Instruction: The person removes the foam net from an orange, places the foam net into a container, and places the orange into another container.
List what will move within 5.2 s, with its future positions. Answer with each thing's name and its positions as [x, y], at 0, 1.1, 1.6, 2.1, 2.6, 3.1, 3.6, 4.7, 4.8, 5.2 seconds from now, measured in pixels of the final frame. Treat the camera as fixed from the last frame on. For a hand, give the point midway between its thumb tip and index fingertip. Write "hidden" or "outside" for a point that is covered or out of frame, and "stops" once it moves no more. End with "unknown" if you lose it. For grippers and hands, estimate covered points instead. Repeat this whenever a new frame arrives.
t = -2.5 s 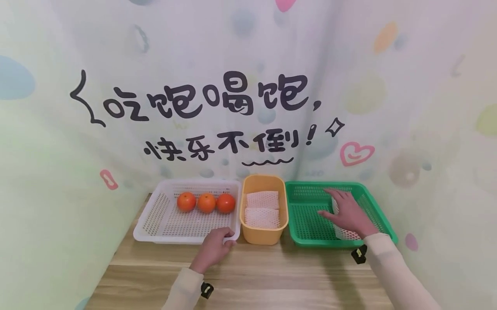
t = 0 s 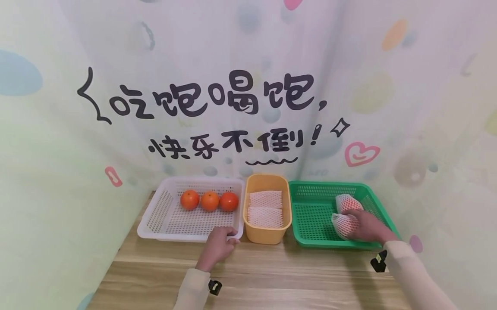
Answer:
orange: [346, 226] [326, 222] [309, 222] [291, 232] [276, 246] [266, 256] [266, 263] [264, 267] stops
white foam net: [344, 226] [325, 222] [309, 222] [290, 233] [276, 248] [266, 257] [266, 264] [264, 266] stops
left hand: [238, 238] [238, 238] [239, 237] [243, 231] [252, 239] [261, 250] [264, 258] [260, 259] [259, 259] [258, 255]
right hand: [342, 226] [322, 220] [307, 219] [289, 230] [275, 245] [266, 255] [264, 261] [265, 261] [265, 261] [266, 257]

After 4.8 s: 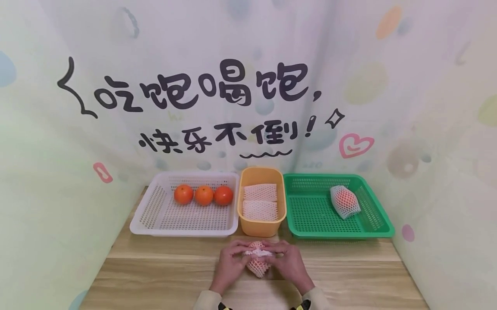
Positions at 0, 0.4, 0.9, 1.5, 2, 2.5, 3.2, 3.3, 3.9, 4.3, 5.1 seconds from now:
white foam net: [259, 259] [256, 259] [255, 259] [255, 260] [255, 258] [255, 256] [255, 257] [254, 256] [265, 231] [262, 208] [255, 209]
right hand: [260, 254] [261, 250] [257, 253] [259, 257] [259, 254] [260, 254] [259, 250] [259, 248] [265, 224] [265, 201] [254, 204]

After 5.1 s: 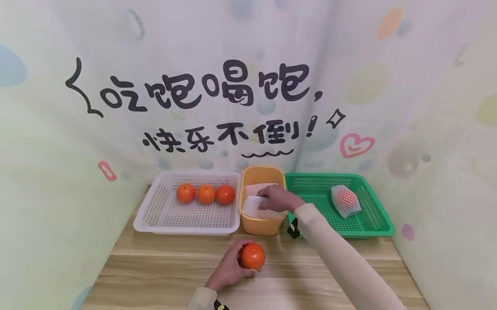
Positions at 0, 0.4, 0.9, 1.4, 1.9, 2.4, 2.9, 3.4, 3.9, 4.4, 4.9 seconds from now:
orange: [252, 257] [252, 257] [251, 254] [242, 243] [222, 222] [214, 207] [217, 201] [223, 200] [225, 206] [226, 209] [223, 210]
left hand: [254, 257] [255, 257] [254, 253] [243, 239] [224, 220] [216, 205] [218, 200] [225, 200] [225, 206] stops
right hand: [256, 203] [259, 195] [264, 197] [259, 209] [244, 222] [227, 235] [226, 230] stops

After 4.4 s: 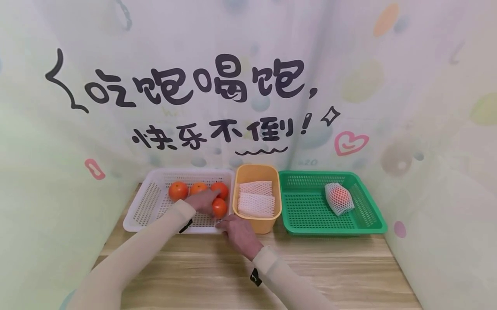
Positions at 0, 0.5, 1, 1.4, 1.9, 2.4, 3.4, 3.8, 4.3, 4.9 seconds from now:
left hand: [218, 206] [219, 205] [220, 196] [217, 193] [217, 198] [226, 224] [225, 230] stops
right hand: [220, 228] [220, 229] [220, 228] [218, 230] [220, 230] [249, 217] [306, 190] [320, 185] [329, 186] [338, 194]

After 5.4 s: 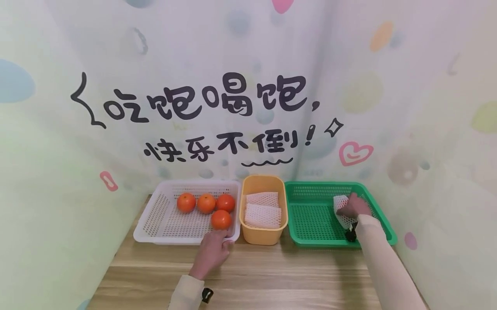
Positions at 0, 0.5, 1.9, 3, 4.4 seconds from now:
orange: [347, 208] [343, 205] [306, 215] [268, 250] [260, 267]
white foam net: [343, 210] [339, 207] [301, 217] [266, 253] [259, 267]
left hand: [231, 241] [231, 241] [232, 241] [251, 240] [258, 261]
right hand: [344, 205] [339, 202] [303, 213] [267, 249] [261, 262]

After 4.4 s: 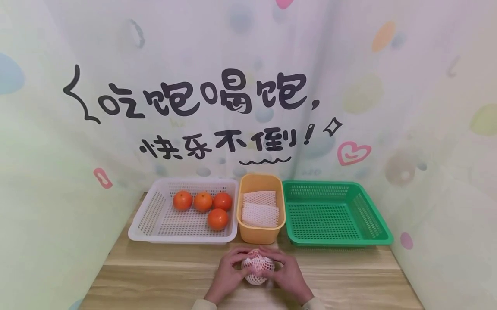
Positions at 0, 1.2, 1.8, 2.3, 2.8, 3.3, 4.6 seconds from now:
white foam net: [258, 267] [259, 268] [258, 267] [256, 268] [256, 265] [256, 267] [264, 212]
right hand: [258, 262] [258, 260] [255, 259] [256, 262] [257, 259] [259, 263] [268, 207]

